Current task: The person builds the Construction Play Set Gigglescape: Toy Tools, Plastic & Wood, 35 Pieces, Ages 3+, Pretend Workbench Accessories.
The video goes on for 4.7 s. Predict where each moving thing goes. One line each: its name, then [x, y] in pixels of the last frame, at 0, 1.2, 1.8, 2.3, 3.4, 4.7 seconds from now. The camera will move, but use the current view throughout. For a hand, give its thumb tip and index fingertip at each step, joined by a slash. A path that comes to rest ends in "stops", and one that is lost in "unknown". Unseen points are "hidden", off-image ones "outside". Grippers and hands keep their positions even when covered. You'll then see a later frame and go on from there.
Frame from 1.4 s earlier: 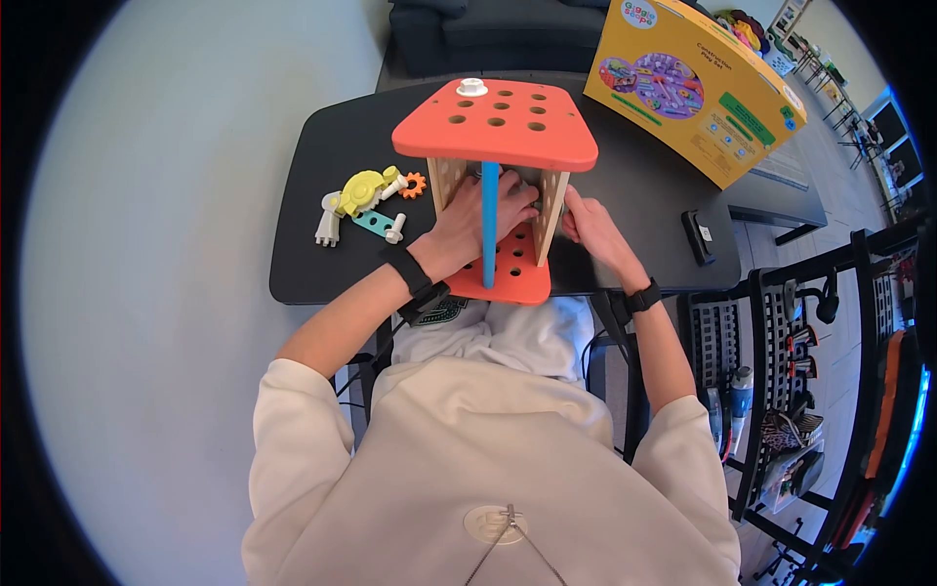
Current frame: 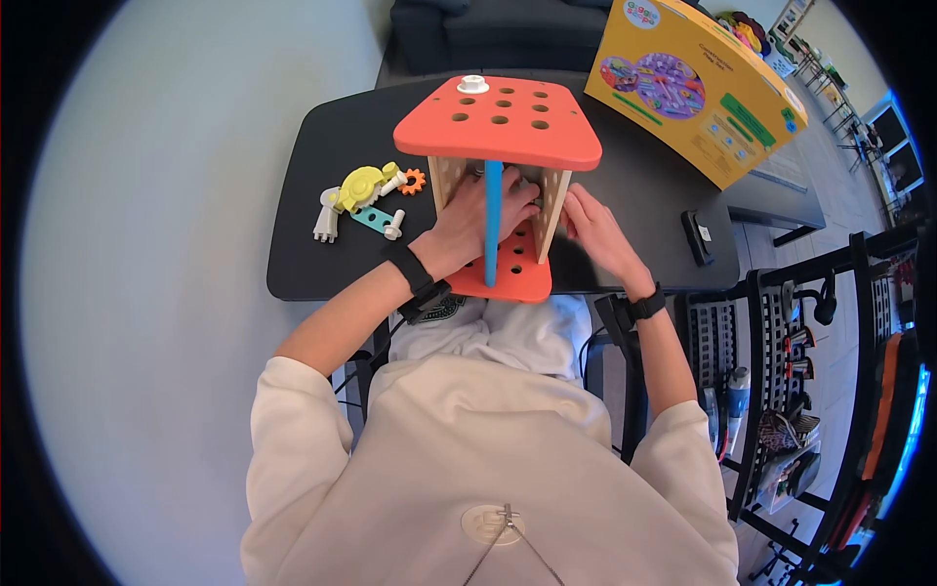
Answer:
wooden toy workbench with red ends: [498, 182] [493, 179] [493, 180] [492, 178] [494, 183] [509, 151]
left hand: [529, 209]/[527, 192] [528, 206]/[527, 189] [527, 206]/[527, 190] [527, 205]/[527, 190] [526, 209]/[527, 192] [379, 236]/[385, 217]
right hand: [564, 191]/[563, 207] [563, 186]/[561, 197] [563, 192]/[559, 201] [563, 190]/[556, 197] [552, 189]/[551, 209] [541, 199]/[551, 132]

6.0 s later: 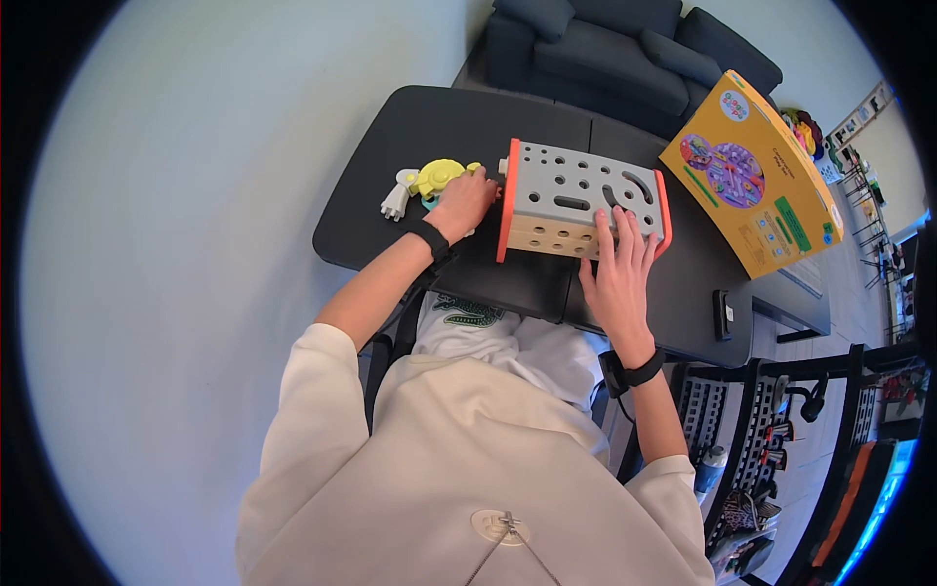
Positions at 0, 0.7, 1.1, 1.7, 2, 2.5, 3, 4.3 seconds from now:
orange gear: hidden [486, 207] [525, 270] [560, 265] [556, 264] [563, 255] [566, 253] [565, 232]
white toy bolt: hidden [464, 208] [497, 251] [558, 274] [557, 269] [562, 260] [566, 252] [565, 244]
left hand: [490, 192]/[485, 187] [482, 230]/[481, 213] [499, 287]/[512, 270] [541, 299]/[555, 290] [542, 276]/[551, 252] [552, 265]/[554, 244] [564, 258]/[564, 197] [561, 239]/[555, 200]
right hand: [590, 256]/[600, 208] [556, 265]/[573, 227] [530, 276]/[538, 251] [576, 269]/[576, 252] [572, 270]/[571, 250] [564, 272]/[573, 246] [564, 269]/[579, 242] [577, 243]/[594, 236]

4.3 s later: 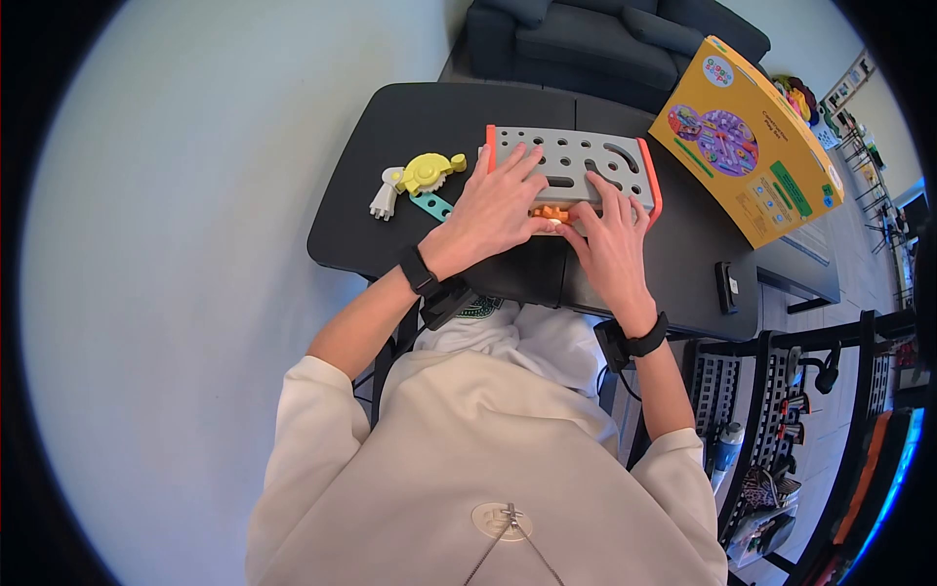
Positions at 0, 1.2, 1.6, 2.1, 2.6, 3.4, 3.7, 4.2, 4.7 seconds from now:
white toy bolt: hidden [456, 182] [594, 156] [634, 178] [640, 177] [641, 181] [639, 183] [636, 186] [634, 190]
left hand: [547, 221]/[537, 182] [463, 185]/[451, 182] [600, 136]/[594, 139] [648, 160]/[633, 153] [641, 174]/[638, 162] [637, 198]/[643, 131] [645, 196]/[646, 120] [651, 200]/[650, 118] [636, 205]/[645, 135]
right hand: [563, 224]/[580, 215] [592, 213]/[596, 191] [611, 166]/[604, 139] [650, 166]/[644, 158] [653, 174]/[648, 161] [644, 181]/[641, 168] [651, 185]/[661, 180] [642, 174]/[648, 176] [639, 175]/[647, 182]

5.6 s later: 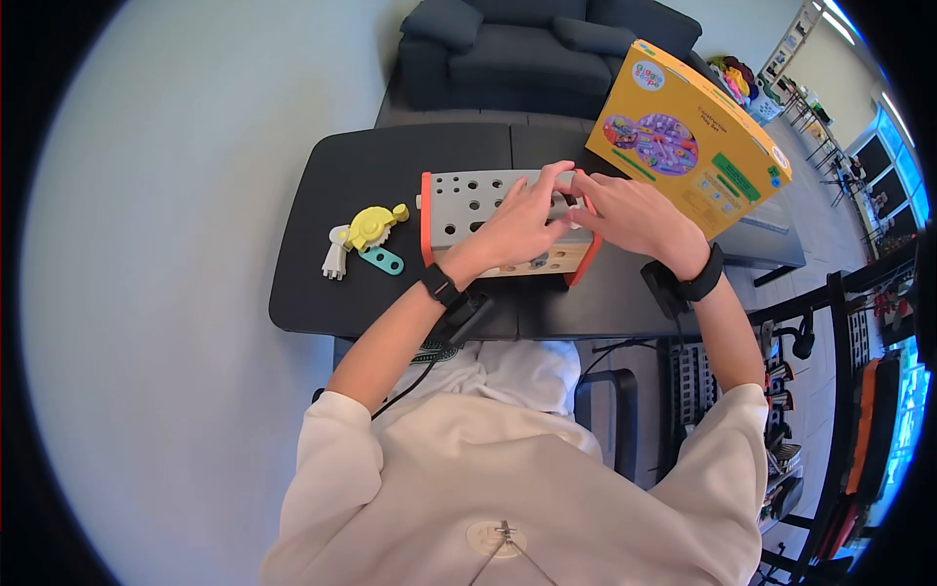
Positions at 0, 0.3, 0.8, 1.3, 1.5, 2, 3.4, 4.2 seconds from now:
left hand: [573, 227]/[566, 162] [579, 231]/[567, 157] [579, 232]/[573, 154] [573, 227]/[574, 154] [569, 227]/[570, 156] [572, 231]/[570, 160] [565, 228]/[570, 164] [549, 229]/[573, 163]
right hand: [577, 207]/[577, 193] [576, 215]/[585, 200] [582, 217]/[593, 209] [574, 210]/[591, 208] [582, 212]/[589, 203] [579, 207]/[571, 194] [575, 215]/[585, 214] [566, 213]/[580, 207]

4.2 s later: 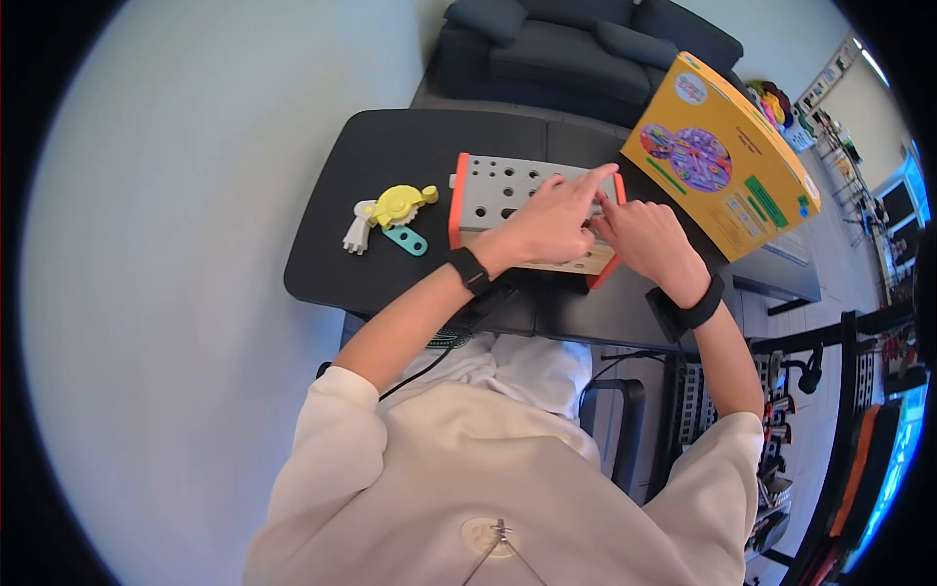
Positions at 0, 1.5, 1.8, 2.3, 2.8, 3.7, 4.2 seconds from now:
teal three-hole strip: [406, 239] [404, 224] [468, 207] [480, 209] stops
yellow toy circular saw with white mount: [394, 207] [394, 207] [394, 207] [394, 207] [395, 205] [485, 134] [487, 141]
left hand: [581, 228]/[612, 164] [399, 240]/[389, 224] [451, 217]/[457, 190] [433, 197]/[437, 157] [372, 228]/[355, 197] [477, 144]/[475, 106] [474, 144]/[474, 108]
right hand: [599, 214]/[613, 210] [559, 214]/[576, 210] [515, 226]/[513, 193] [514, 229]/[515, 204] [514, 231]/[517, 206] [529, 132]/[506, 97] [530, 136]/[494, 106]

